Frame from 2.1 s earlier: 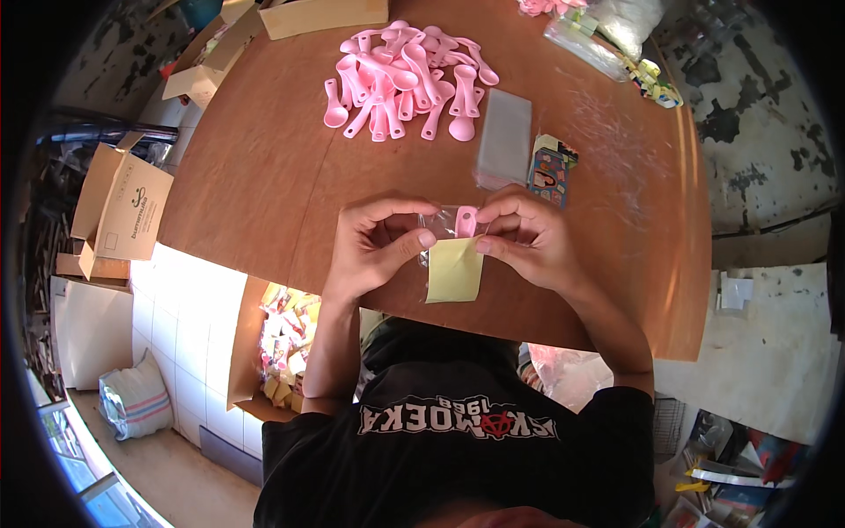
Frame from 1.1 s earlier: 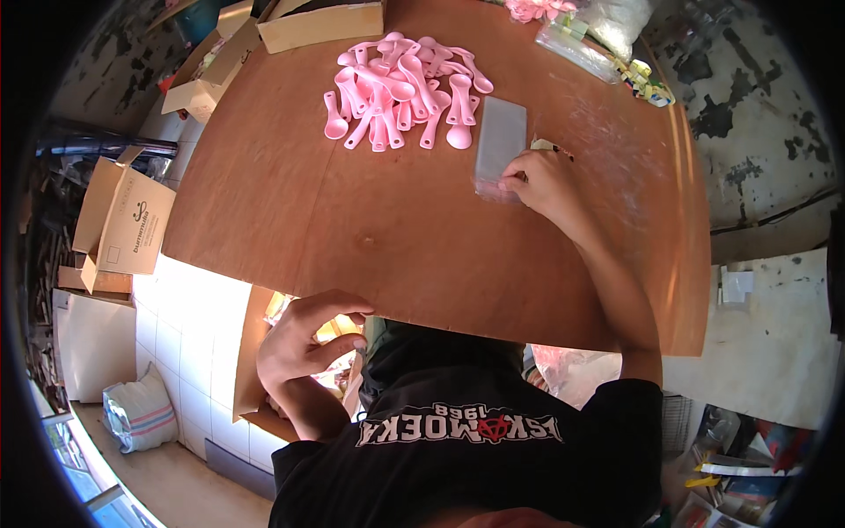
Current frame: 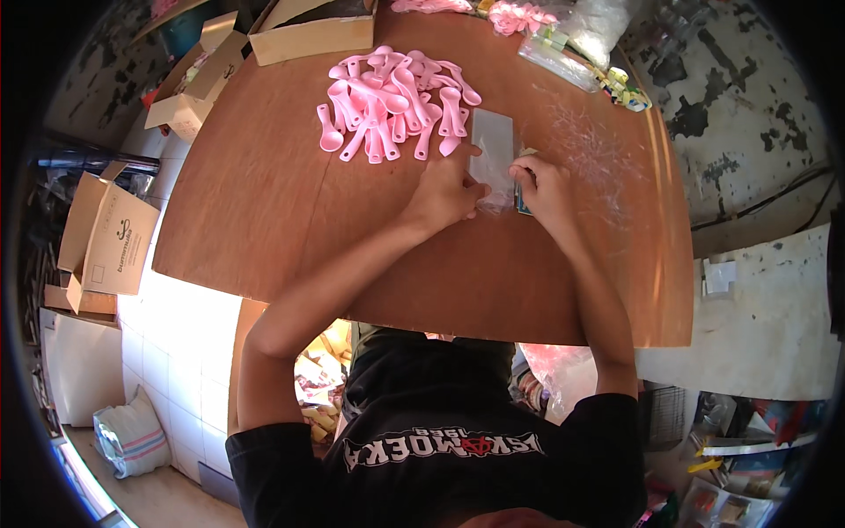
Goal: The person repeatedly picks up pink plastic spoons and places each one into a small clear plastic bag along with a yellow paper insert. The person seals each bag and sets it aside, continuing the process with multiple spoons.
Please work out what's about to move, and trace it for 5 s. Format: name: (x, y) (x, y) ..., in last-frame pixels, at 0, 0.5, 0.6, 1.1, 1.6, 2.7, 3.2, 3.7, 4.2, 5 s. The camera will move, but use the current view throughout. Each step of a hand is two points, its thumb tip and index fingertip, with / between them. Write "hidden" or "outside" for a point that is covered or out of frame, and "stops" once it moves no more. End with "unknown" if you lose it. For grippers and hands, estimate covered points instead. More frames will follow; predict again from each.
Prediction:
clear plastic bag: (490, 174) (478, 191) (474, 190) (478, 179) (460, 159) (432, 196) (453, 179) (465, 213) (460, 216) (445, 215)
clear plastic bag: hidden hidden hidden (464, 246) (433, 249) (433, 249) (433, 249) (433, 249) (433, 249) hidden
clear plastic bag: hidden hidden hidden (464, 248) (430, 252) stops
yellow card with printed front: (528, 185) (528, 185) (528, 185) (528, 185) (528, 185) (528, 185) (540, 185) (530, 164) (522, 181) (485, 253)
left hand: (482, 189)/(476, 155) (466, 198)/(469, 146) (472, 189)/(487, 139) (463, 168)/(466, 146) (446, 135)/(453, 114) (430, 139)/(428, 123) (456, 162)/(457, 165) (472, 195)/(474, 190) (471, 194)/(477, 190) (452, 172)/(447, 147)
right hand: (515, 170)/(516, 169) (547, 164)/(550, 163) (534, 184)/(536, 182) (543, 212)/(544, 197) (547, 206)/(547, 197) (496, 173)/(493, 166) (541, 214)/(540, 199) (577, 160)/(574, 152) (563, 160)/(553, 155) (504, 218)/(513, 227)

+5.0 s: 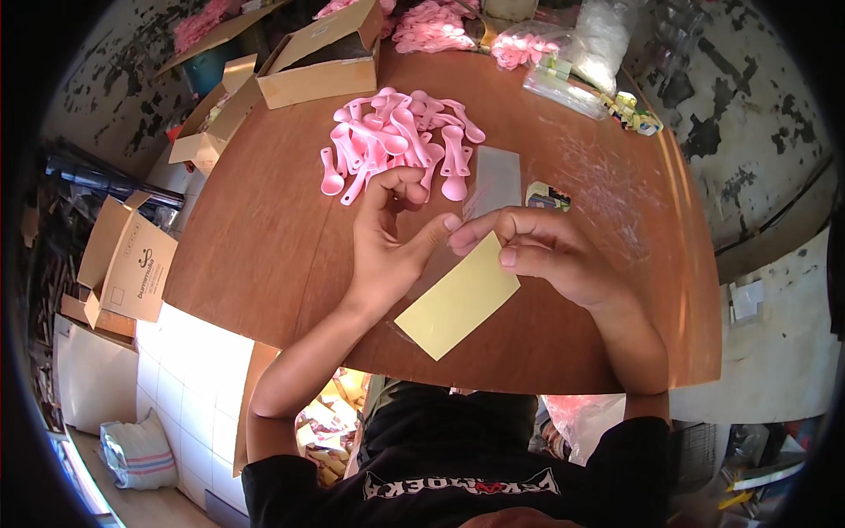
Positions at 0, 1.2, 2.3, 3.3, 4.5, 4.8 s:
clear plastic bag: (438, 257) (422, 276) (450, 279) (463, 261) (461, 272) (455, 275)
yellow card with printed front: (459, 296) (517, 182) (506, 194) (455, 273) (440, 296) (434, 302)
pink plastic spoon: (467, 121) (467, 121) (467, 121) (467, 121) (494, 114) (534, 162)
left hand: (446, 211)/(441, 184) (465, 233)/(476, 231) (471, 249)/(480, 240) (483, 244)/(493, 214) (482, 265)/(484, 204) (484, 268)/(483, 205)
right hand: (500, 257)/(512, 267) (572, 167)/(566, 165) (552, 174)/(546, 176) (499, 262)/(484, 243) (487, 119)/(487, 108) (547, 145)/(530, 130)

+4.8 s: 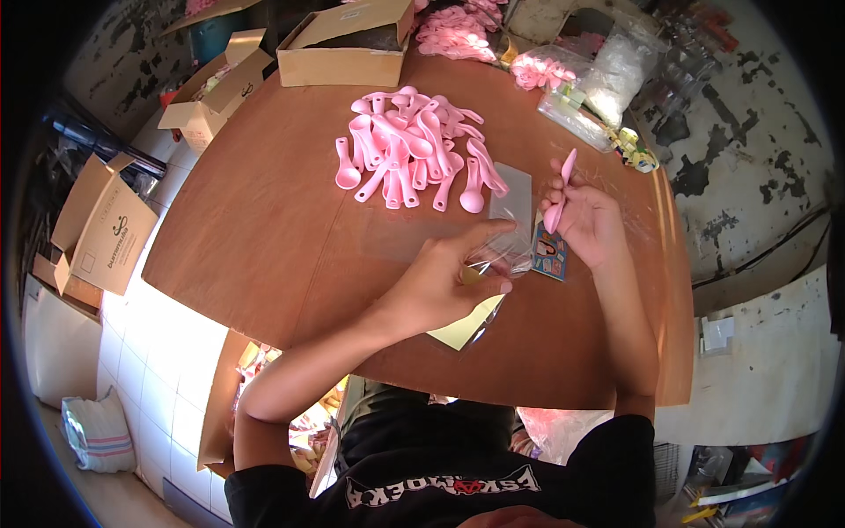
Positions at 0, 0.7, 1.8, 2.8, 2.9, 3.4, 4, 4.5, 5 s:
clear plastic bag: (478, 290) (481, 290) (476, 295) (478, 272) (474, 270) (484, 280) (480, 264) (486, 269) (506, 245)
yellow card with printed front: (465, 317) (470, 308) hidden (474, 302) (470, 300) (477, 309) (471, 292) (481, 292) (515, 255)
pink plastic spoon: (560, 191) (572, 230) (502, 290) (495, 252) (490, 249) (499, 261) (494, 246) (498, 257) (539, 243)
left hand: (507, 287)/(513, 226) (509, 293)/(513, 229) (501, 307)/(505, 279) (495, 271)/(492, 213) (490, 269)/(489, 214) (503, 278)/(500, 229) (503, 256)/(495, 205) (513, 269)/(507, 207) (516, 270)/(498, 182)
right hand: (571, 176)/(556, 159) (586, 208)/(571, 196) (527, 264)/(530, 257) (619, 243)/(612, 226) (619, 244)/(613, 229) (636, 252)/(635, 241) (621, 244)/(617, 236) (598, 247)/(597, 234) (555, 216)/(550, 207)

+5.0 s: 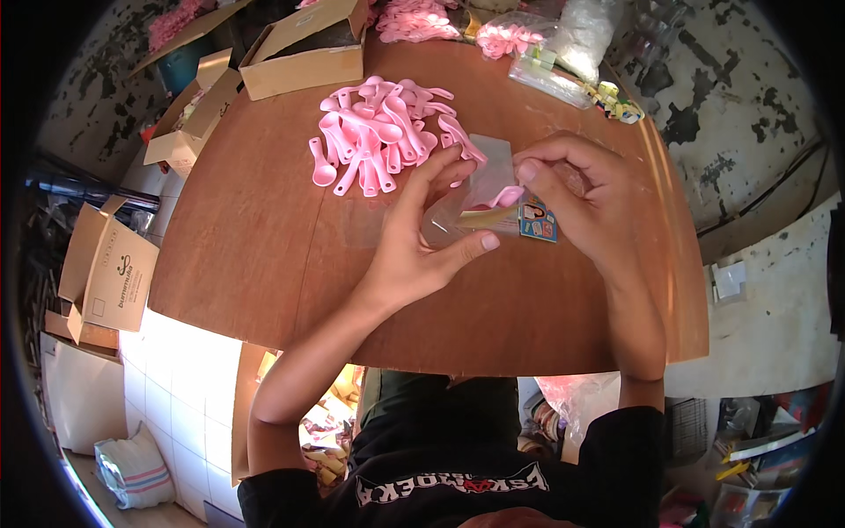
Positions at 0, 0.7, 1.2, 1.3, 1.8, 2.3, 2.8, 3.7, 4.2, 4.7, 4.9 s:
clear plastic bag: (475, 211) (482, 252) (482, 263) (486, 267) (485, 276) (459, 310) hidden hidden hidden hidden hidden
yellow card with printed front: (486, 220) (481, 265) (479, 277) (483, 279) (483, 287) (454, 322) hidden hidden hidden hidden hidden
pink plastic spoon: (499, 202) (499, 229) (497, 236) (501, 234) (500, 243) (477, 291) hidden hidden hidden hidden hidden
left hand: (491, 235)/(458, 150) (494, 240)/(498, 222) (468, 217)/(473, 207) (470, 216)/(476, 205) (459, 229)/(475, 224) (440, 319)/(447, 287) (306, 436)/(299, 415) (360, 473)/(360, 470) (350, 491)/(351, 488) (353, 496)/(354, 494) (355, 496)/(355, 494)
right hand: (518, 173)/(513, 165) (514, 222)/(505, 210) (516, 228)/(508, 215) (519, 231)/(512, 218) (523, 240)/(515, 236) (516, 265)/(518, 232) (518, 239)/(513, 228) (514, 242)/(506, 237) (513, 241)/(506, 237) (510, 243)/(503, 240) (509, 246)/(501, 244)

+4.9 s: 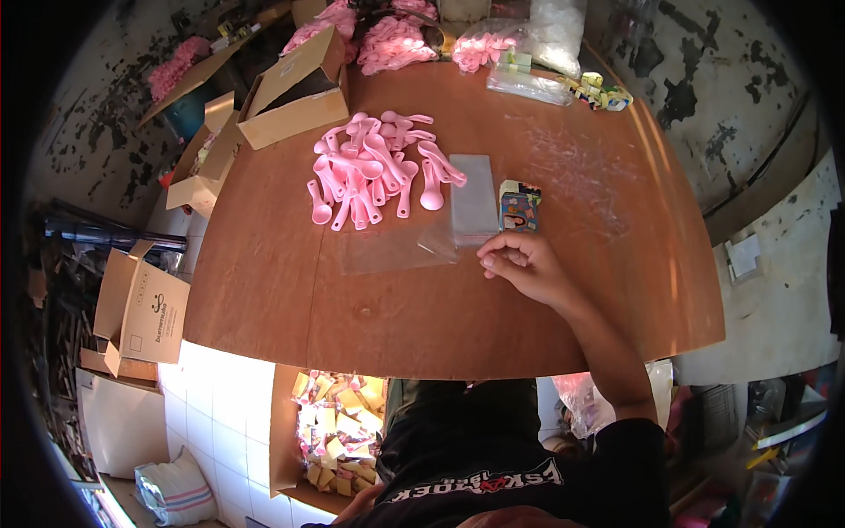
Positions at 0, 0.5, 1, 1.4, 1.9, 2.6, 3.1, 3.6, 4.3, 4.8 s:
clear plastic bag: (407, 246) (407, 246) (406, 247) (405, 339) (396, 334) (420, 352) (381, 374) (386, 390) (359, 380) (372, 385)
yellow card with printed front: (519, 210) (519, 210) (519, 210) (519, 210) (512, 212) (437, 290) (434, 401) (416, 410) (399, 325) (398, 344)
left hand: (386, 502)/(387, 501) (391, 498)/(393, 497) (378, 435)/(385, 436) (425, 357)/(423, 339) (402, 323)/(396, 299) (423, 335)/(425, 311) (415, 350)/(409, 329) (404, 363)/(412, 336) (386, 352)/(390, 325) (406, 353)/(410, 332)
right hand: (486, 258)/(480, 257) (491, 251)/(486, 249) (461, 239)/(463, 234) (450, 355)/(447, 349) (517, 236)/(516, 225) (491, 266)/(491, 254) (452, 355)/(447, 359) (435, 365)/(427, 368) (441, 298)/(443, 287) (420, 323)/(423, 311)

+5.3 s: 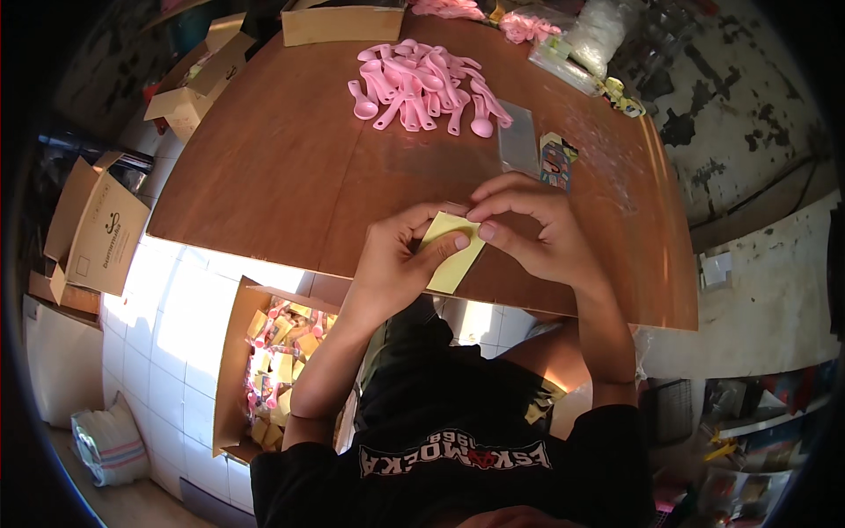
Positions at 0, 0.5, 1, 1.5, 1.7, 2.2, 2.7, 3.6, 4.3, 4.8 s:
clear plastic bag: (445, 260) (469, 258) (470, 245) (442, 245) (433, 245) (436, 235) (446, 230) (487, 243) (487, 247) (505, 262)
yellow card with printed front: (450, 252) (477, 261) (478, 258) (437, 259) (427, 257) (430, 247) (444, 243) (492, 257) (501, 259) hidden
pink plastic spoon: (481, 116) (481, 116) (481, 116) (484, 113) (458, 110) (489, 126) (528, 149) (533, 186) (503, 237) (509, 266)
left hand: (462, 241)/(462, 219) (485, 242)/(484, 212) (504, 243)/(497, 188) (452, 245)/(440, 193) (446, 246)/(432, 192) (449, 238)/(435, 185) (461, 234)/(445, 179) (500, 255)/(495, 203) (489, 221)/(497, 203) (485, 259)/(505, 234)
right hand: (484, 227)/(477, 214) (502, 249)/(485, 233) (484, 244)/(479, 232) (479, 131)/(473, 119) (444, 125)/(452, 116) (468, 112)/(473, 97) (556, 142)/(550, 133) (560, 168)/(567, 147) (522, 214)/(527, 197) (535, 234)/(539, 225)

